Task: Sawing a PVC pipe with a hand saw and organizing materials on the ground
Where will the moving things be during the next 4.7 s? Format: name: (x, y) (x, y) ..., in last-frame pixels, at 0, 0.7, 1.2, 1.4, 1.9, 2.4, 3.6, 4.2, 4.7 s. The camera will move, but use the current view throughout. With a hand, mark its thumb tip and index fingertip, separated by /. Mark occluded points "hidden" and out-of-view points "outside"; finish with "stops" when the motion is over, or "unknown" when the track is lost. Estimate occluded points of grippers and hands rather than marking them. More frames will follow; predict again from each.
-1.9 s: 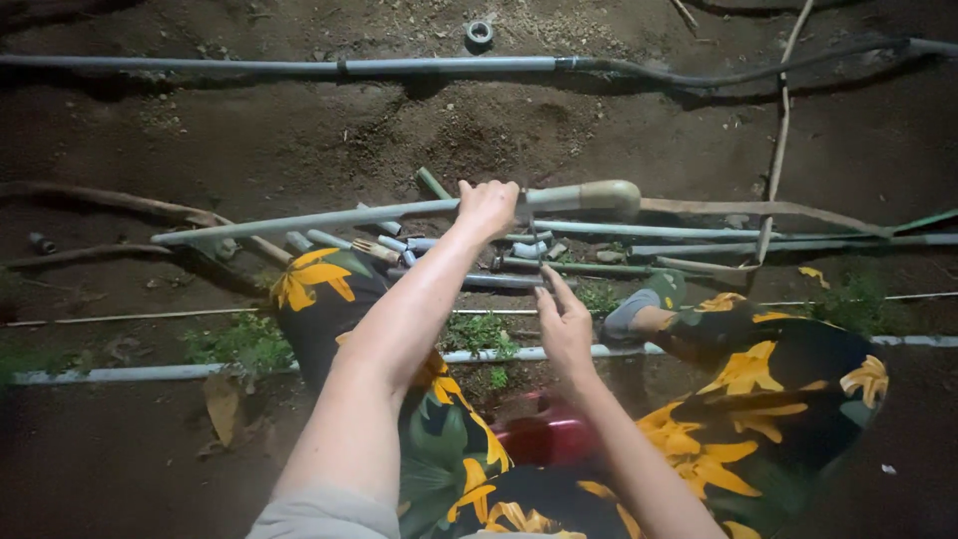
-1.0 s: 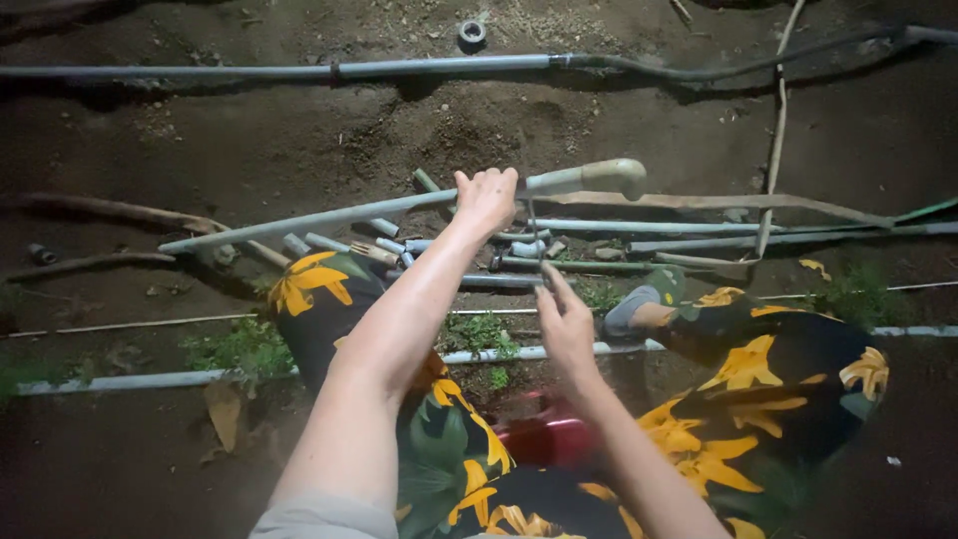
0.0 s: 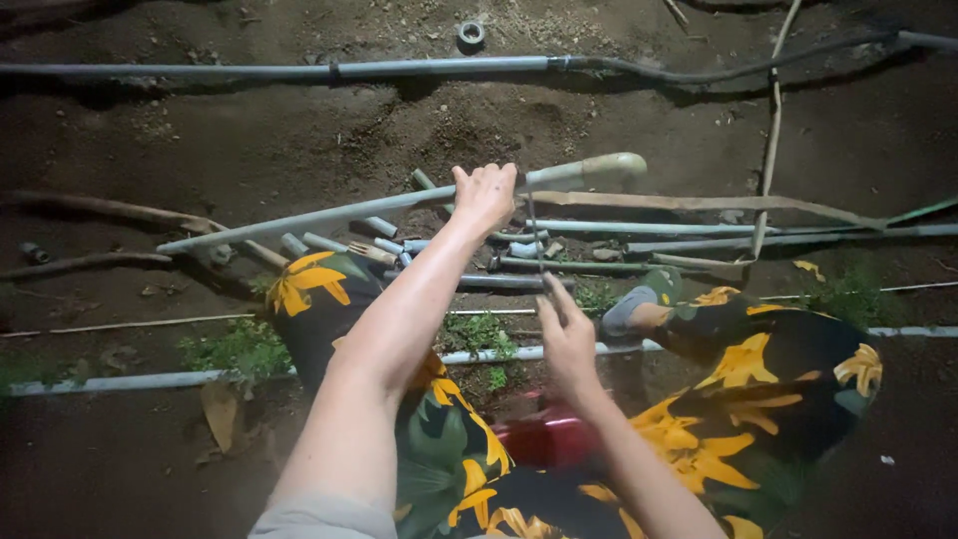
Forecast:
thin hand saw blade: (534, 228) (533, 205) (534, 198) (534, 216) (534, 211) (532, 209) (527, 194) (530, 218) (532, 220)
left hand: (506, 191)/(507, 184) (505, 187)/(508, 184) (507, 185)/(510, 183) (503, 187)/(508, 184) (509, 180)/(502, 161) (511, 180)/(503, 164) (504, 187)/(502, 175) stops
right hand: (541, 309)/(546, 281) (536, 277)/(542, 250) (537, 265)/(542, 237) (536, 296)/(538, 266) (541, 293)/(546, 263) (541, 293)/(548, 262) (528, 259)/(533, 230) (540, 299)/(544, 270) (539, 312)/(543, 282)

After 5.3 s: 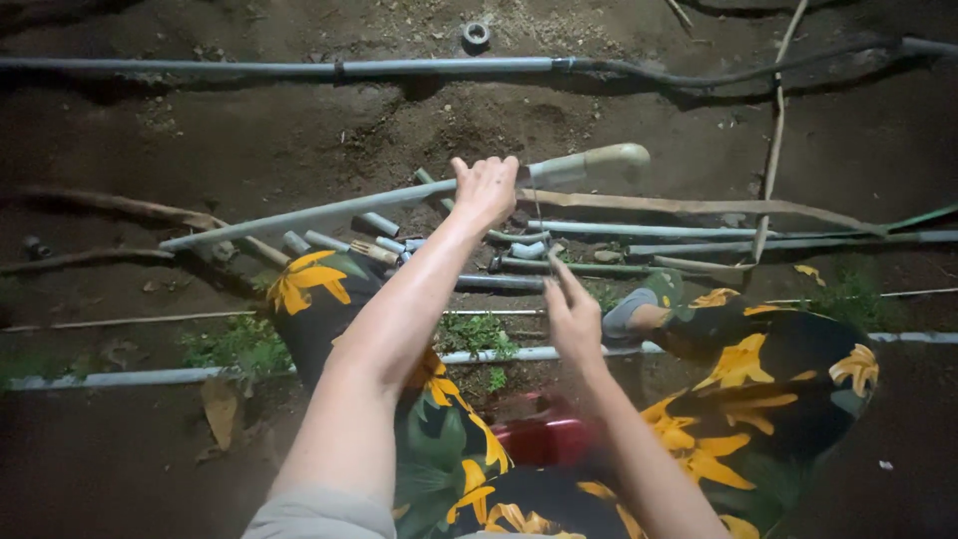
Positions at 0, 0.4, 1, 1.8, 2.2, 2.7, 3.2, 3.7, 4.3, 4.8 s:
thin hand saw blade: (537, 210) (540, 223) (533, 188) (536, 215) (535, 222) (536, 222) (536, 217) (535, 212) (535, 191) (528, 189)
right hand: (546, 288)/(551, 260) (540, 295)/(543, 269) (541, 261)/(544, 236) (543, 301)/(545, 271) (541, 306)/(545, 276) (543, 306)/(546, 280) (539, 302)/(543, 273) (539, 288)/(544, 262) (540, 258)/(545, 232) (532, 249)/(535, 224)

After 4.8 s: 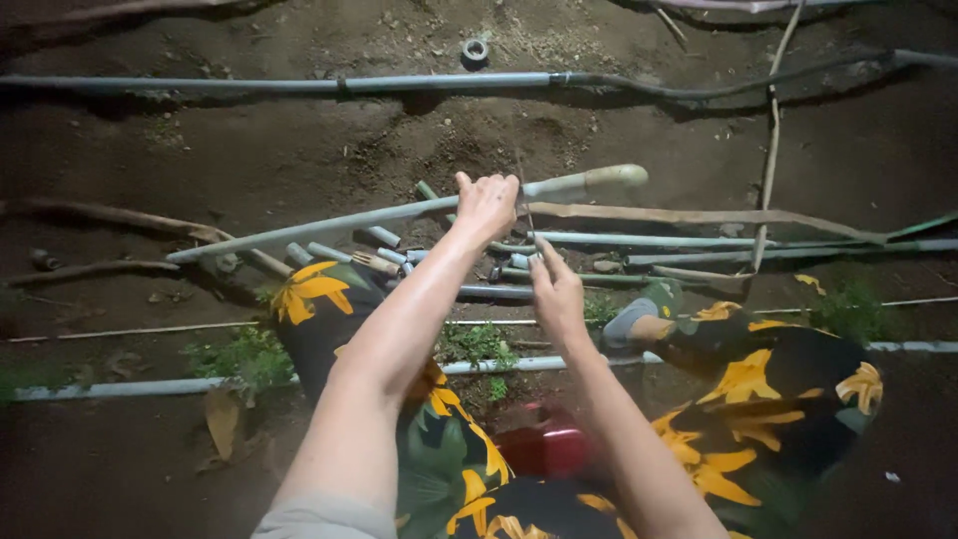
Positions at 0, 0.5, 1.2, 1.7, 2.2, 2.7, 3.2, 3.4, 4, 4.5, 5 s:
long grey PVC pipe with elbow fitting: (407, 210) (402, 200) (410, 201) (418, 207) (423, 210) (429, 208) stops
thin hand saw blade: (527, 202) (584, 212) (543, 234) (554, 234) (556, 236) (569, 237) (564, 242) (562, 235) (561, 205) (563, 219) (563, 224)
left hand: (506, 201)/(509, 196) (503, 194)/(503, 176) (518, 190)/(516, 174) (521, 196)/(525, 192) (525, 202)/(529, 197) (535, 205)/(536, 185) (537, 207)/(535, 185) (539, 207)/(535, 189) (536, 215)/(536, 204) (531, 218)/(535, 203) (540, 211)/(536, 196)
right hand: (531, 260)/(534, 236) (576, 299)/(583, 267) (554, 321)/(560, 292) (565, 316)/(570, 290) (562, 320)/(568, 291) (578, 324)/(579, 294) (574, 329)/(578, 299) (569, 329)/(573, 299) (569, 285)/(572, 258) (568, 290)/(571, 263) (568, 305)/(571, 278)

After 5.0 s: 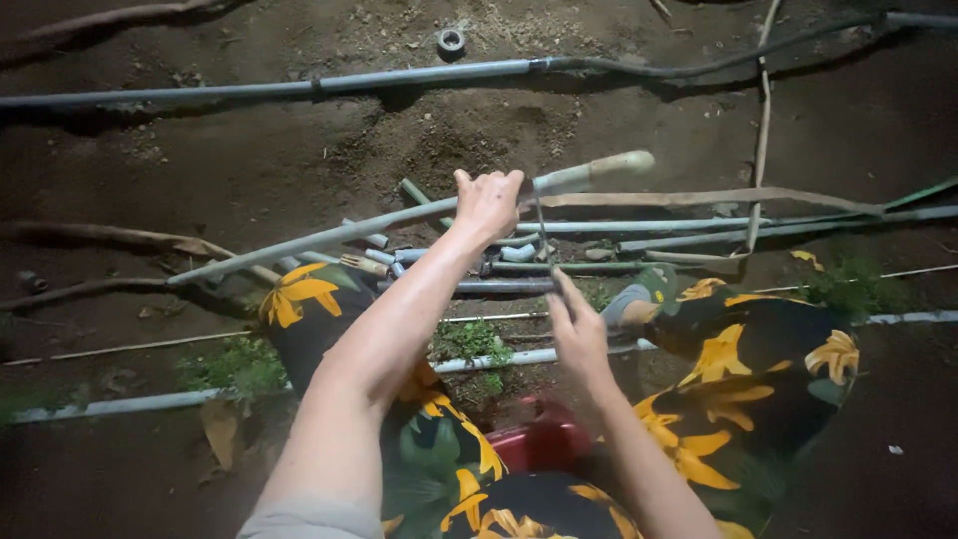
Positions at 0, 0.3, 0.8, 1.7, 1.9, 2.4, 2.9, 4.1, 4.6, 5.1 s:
thin hand saw blade: (540, 219) (539, 201) (538, 205) (542, 203) (537, 223) (537, 224) (541, 219) (542, 193) (570, 209) (548, 217)
left hand: (519, 205)/(515, 191) (519, 208)/(516, 196) (514, 205)/(514, 193) (518, 212)/(518, 196) (511, 199)/(513, 175) (511, 202)/(511, 185) (510, 202)/(514, 181) (528, 214)/(530, 192) (520, 194)/(523, 166) (516, 192)/(520, 174)
right hand: (550, 302)/(552, 274) (548, 280)/(551, 253) (545, 272)/(551, 244) (548, 274)/(553, 247) (549, 307)/(551, 276) (547, 308)/(554, 279) (552, 302)/(552, 273) (555, 274)/(552, 244) (577, 295)/(580, 261) (561, 301)/(565, 272)

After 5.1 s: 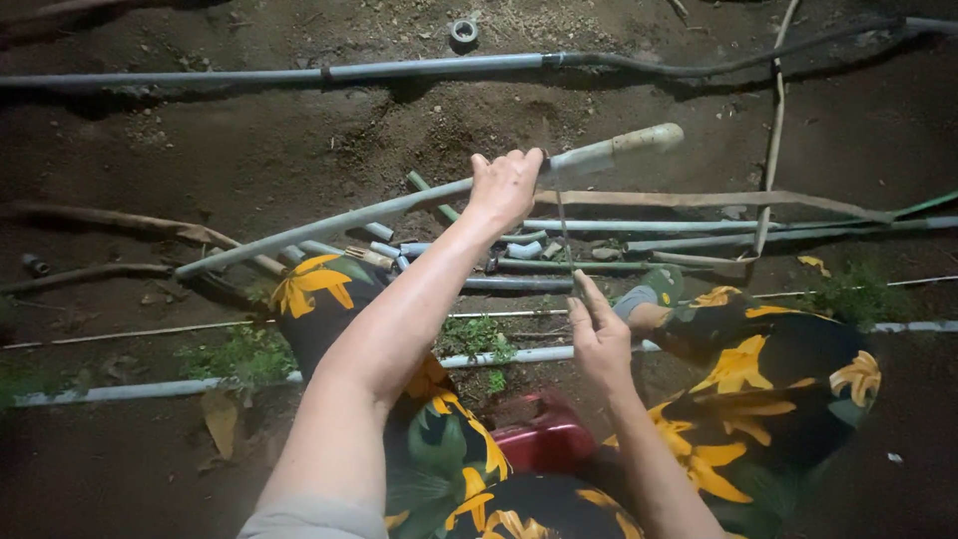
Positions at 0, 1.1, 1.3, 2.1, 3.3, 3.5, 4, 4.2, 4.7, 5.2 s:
thin hand saw blade: (561, 214) (560, 214) (563, 215) (557, 195) (563, 228) (559, 211) (550, 216) (588, 180) (560, 229) (562, 227)
left hand: (528, 188)/(533, 169) (532, 192)/(532, 183) (531, 196)/(537, 189) (529, 190)/(533, 179) (531, 190)/(535, 180) (527, 193)/(534, 184) (525, 189)/(531, 180) (537, 203)/(542, 178) (539, 193)/(530, 171) (539, 186)/(530, 173)
right hand: (572, 301)/(577, 271) (566, 293)/(570, 262) (565, 296)/(567, 263) (568, 278)/(571, 247) (566, 320)/(572, 285) (565, 294)/(569, 264) (555, 300)/(560, 269) (586, 260)/(591, 230) (570, 322)/(577, 291) (571, 321)/(576, 291)

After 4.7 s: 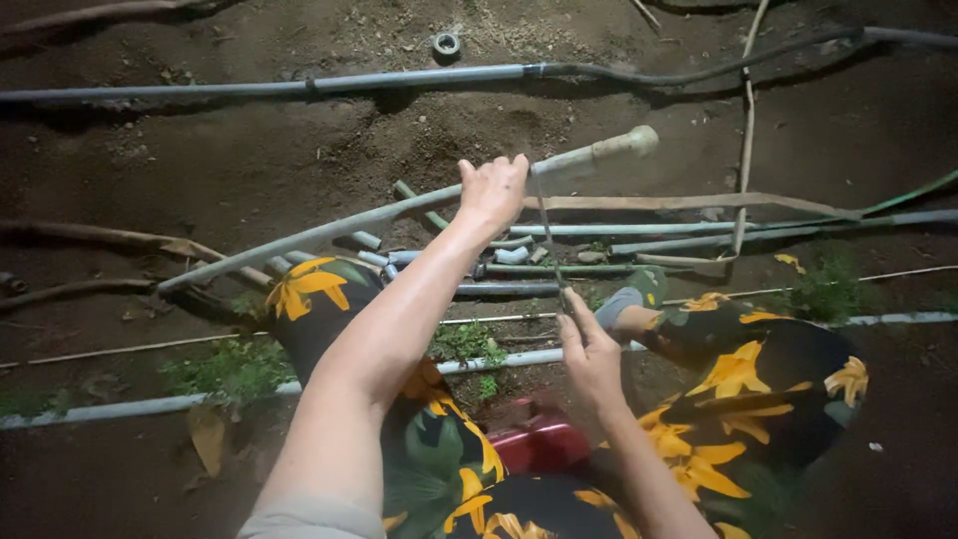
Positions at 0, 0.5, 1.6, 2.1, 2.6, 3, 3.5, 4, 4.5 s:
thin hand saw blade: (548, 231) (549, 229) (538, 214) (542, 195) (544, 194) (543, 197) (545, 197) (544, 194) (538, 210)
left hand: (525, 197)/(516, 176) (525, 190)/(516, 178) (509, 169)/(512, 162) (515, 183)/(517, 178) (521, 195)/(520, 184) (519, 197)/(519, 186) (523, 201)/(521, 189) (514, 198)/(522, 187) (509, 169)/(514, 155)
right hand: (560, 321)/(566, 290) (561, 320)/(565, 290) (544, 303)/(547, 269) (556, 274)/(552, 245) (555, 270)/(558, 241) (550, 282)/(552, 250) (552, 277)/(554, 249) (552, 273)/(556, 245) (543, 297)/(547, 267)

